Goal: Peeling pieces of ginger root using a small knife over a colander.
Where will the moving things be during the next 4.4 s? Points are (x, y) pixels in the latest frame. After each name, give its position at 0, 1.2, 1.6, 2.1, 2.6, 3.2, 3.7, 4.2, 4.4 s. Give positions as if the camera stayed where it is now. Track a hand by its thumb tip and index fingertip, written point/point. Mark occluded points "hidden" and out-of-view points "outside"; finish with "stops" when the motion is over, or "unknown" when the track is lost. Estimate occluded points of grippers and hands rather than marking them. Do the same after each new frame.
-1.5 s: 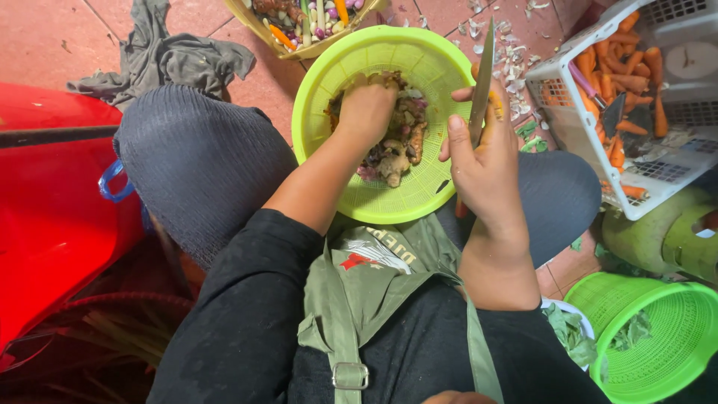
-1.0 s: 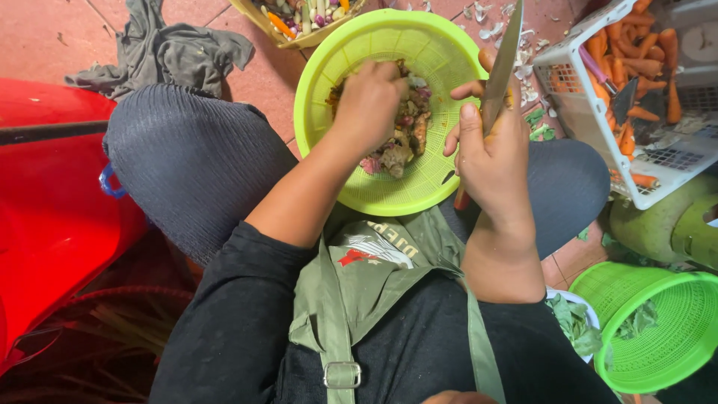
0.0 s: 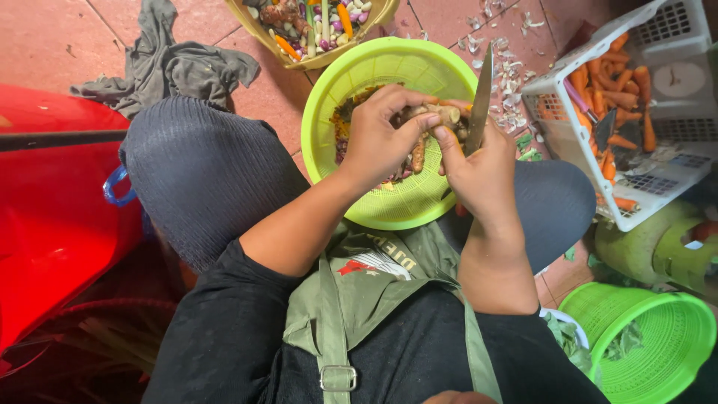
knife with red handle: (477, 121) (471, 121) (428, 131) (425, 125) (427, 130) (435, 132) (441, 133) (448, 125) (452, 129)
slender ginger piece: (432, 114) (433, 101) (425, 91) (423, 96) (430, 98) (443, 108) (455, 116) (467, 135) (464, 128)
left hand: (433, 120)/(432, 101) (426, 100)/(429, 82) (415, 92)/(423, 69) (419, 100)/(426, 72) (424, 103)/(436, 73) (434, 120)/(436, 99) (438, 125)/(456, 96) (440, 148)/(465, 121) (441, 145)/(461, 125)
right hand: (437, 128)/(446, 108) (485, 135)/(474, 86) (436, 145)/(452, 95) (429, 140)/(451, 95) (435, 147)/(454, 103) (440, 149)/(465, 111) (449, 153)/(470, 109) (453, 149)/(473, 117) (464, 149)/(472, 115)

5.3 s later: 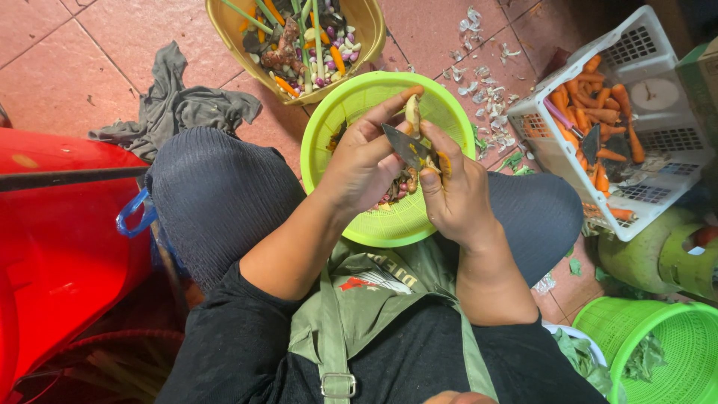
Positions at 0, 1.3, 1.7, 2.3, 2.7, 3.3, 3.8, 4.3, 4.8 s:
knife with red handle: (414, 154) (412, 150) (417, 152) (453, 155) (430, 149) (426, 141) (428, 151) (407, 155) (417, 143)
slender ginger piece: (413, 114) (416, 123) (424, 132) (434, 144) (430, 140) (432, 131) (418, 119) (414, 118) (430, 129)
left hand: (404, 129)/(414, 91) (407, 137)/(412, 106) (416, 150)/(422, 111) (425, 158)/(435, 119) (426, 153)/(438, 122) (420, 148)/(424, 131) (403, 129)/(413, 106) (396, 128)/(407, 106) (407, 140)/(417, 122)
right hand: (422, 165)/(429, 126) (416, 165)/(428, 133) (425, 170)/(440, 134) (474, 156)/(449, 146) (445, 166)/(441, 146) (437, 159)/(446, 120) (441, 166)/(442, 124) (410, 167)/(423, 131) (428, 161)/(451, 121)

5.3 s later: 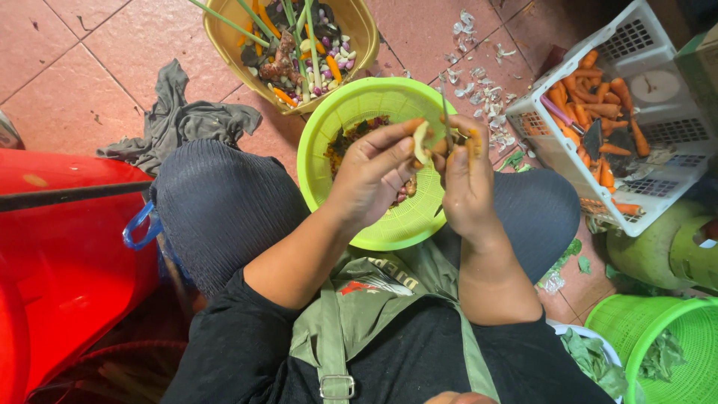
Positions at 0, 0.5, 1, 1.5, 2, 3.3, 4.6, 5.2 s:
knife with red handle: (448, 135) (406, 162) (405, 161) (428, 149) (408, 156) (408, 152) (403, 169) (406, 164)
slender ginger piece: (421, 141) (407, 127) (417, 135) (411, 146) (415, 138) (417, 137) (400, 134) (410, 139)
left hand: (406, 144)/(419, 126) (395, 137)/(401, 115) (400, 139)/(413, 124) (400, 142)/(407, 128) (401, 147)/(402, 137) (403, 149)/(403, 145) (393, 142)/(395, 121) (402, 154)/(403, 134)
right hand: (458, 147)/(449, 122) (416, 174)/(419, 141) (415, 174)/(424, 147) (441, 164)/(445, 128) (418, 174)/(430, 129) (419, 164)/(424, 132) (416, 182)/(420, 139) (420, 179)/(431, 136)

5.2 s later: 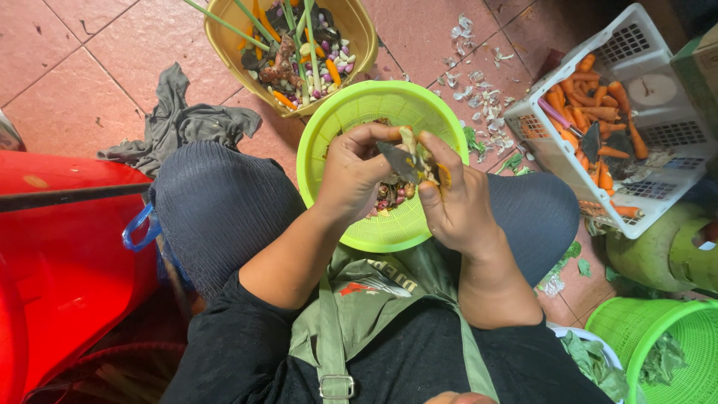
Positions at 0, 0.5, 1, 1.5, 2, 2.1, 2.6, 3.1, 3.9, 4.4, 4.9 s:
knife with red handle: (404, 164) (405, 158) (422, 153) (439, 134) (448, 151) (451, 144) (444, 150) (457, 137) (458, 136) (454, 139) (448, 140)
slender ginger piece: (408, 139) (408, 141) (408, 136) (399, 111) hidden hidden hidden hidden hidden hidden hidden
knobby ginger piece: hidden hidden hidden (393, 161) (399, 154) (400, 153) (404, 149) (423, 142) (427, 134) (426, 134) (418, 141)
left hand: (400, 154)/(401, 134) (408, 162)/(406, 145) (398, 144)/(409, 113) (403, 122)/(406, 98) (397, 127)/(394, 119) (399, 149)/(404, 143) (395, 166)/(397, 143) (419, 149)/(416, 130) (420, 146)/(415, 125) (420, 149)/(415, 128) (417, 152)/(414, 134)
right hand: (418, 179)/(429, 135) (411, 170)/(423, 137) (437, 164)/(438, 127) (449, 151)/(442, 119) (436, 158)/(445, 124) (439, 157)/(452, 110) (425, 163)/(428, 137) (430, 141)/(420, 135) (434, 137)/(421, 147) stops

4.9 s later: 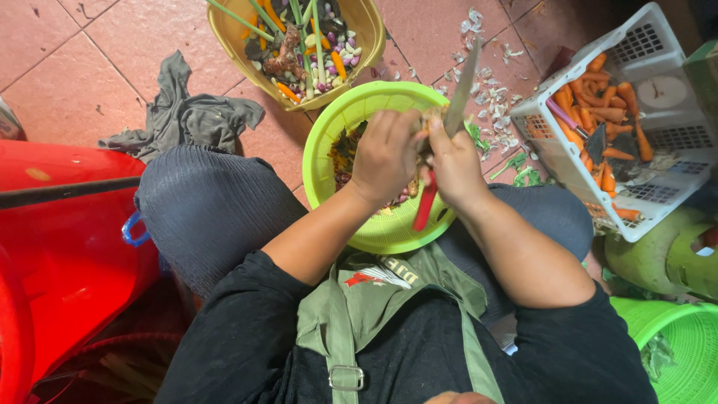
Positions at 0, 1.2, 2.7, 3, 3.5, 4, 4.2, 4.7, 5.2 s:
knife with red handle: (452, 123) (451, 126) (421, 114) (413, 133) (412, 125) (415, 117) (438, 104) (412, 131) (428, 110)
knobby ginger piece: (422, 123) (382, 117) (427, 121) (410, 110) (410, 110) (420, 115) (419, 115) (409, 108) (435, 125)
left hand: (420, 134)/(418, 114) (368, 84)/(383, 125) (421, 140)/(422, 122) (404, 130)/(405, 99) (405, 123)/(406, 98) (413, 131)/(413, 103) (409, 126)/(413, 98) (399, 124)/(400, 98) (423, 148)/(422, 125)
right hand: (436, 118)/(422, 135) (422, 138)/(413, 136) (434, 132)/(438, 102) (421, 146)/(428, 100) (426, 141)/(427, 104) (432, 135)/(433, 104) (454, 119)/(432, 106) (422, 146)/(430, 100) (442, 124)/(441, 110)

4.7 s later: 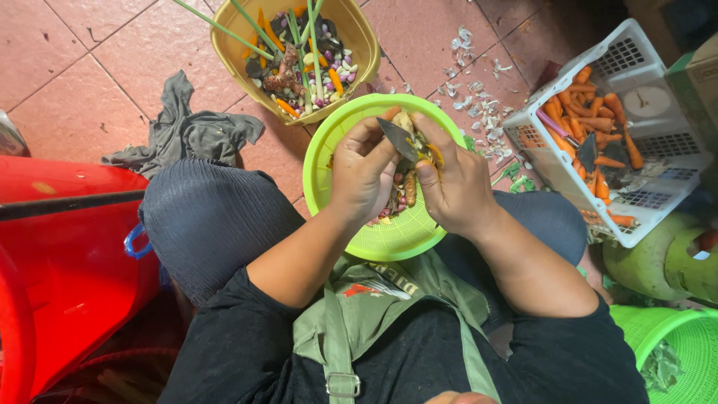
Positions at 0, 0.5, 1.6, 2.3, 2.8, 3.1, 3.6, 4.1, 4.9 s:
knife with red handle: (405, 145) (419, 125) (404, 145) (405, 137) (448, 141) (456, 138) (437, 132) (409, 149) (434, 135)
knobby ginger piece: (402, 123) (427, 138) (399, 122) (414, 137) (417, 137) (421, 139) (405, 122) (405, 124) (416, 138)
left hand: (392, 139)/(393, 114) (416, 160)/(415, 139) (391, 138)/(392, 105) (408, 149)/(406, 128) (405, 141)/(417, 118) (410, 146)/(424, 122) (399, 137)/(407, 106) (396, 142)/(400, 113) (410, 148)/(413, 124)
right hand: (416, 159)/(421, 116) (434, 138)/(433, 125) (421, 157)/(420, 114) (418, 154)/(425, 129) (475, 126)/(436, 156) (483, 118)/(434, 134) (445, 146)/(444, 112) (418, 165)/(421, 121) (455, 147)/(435, 135)

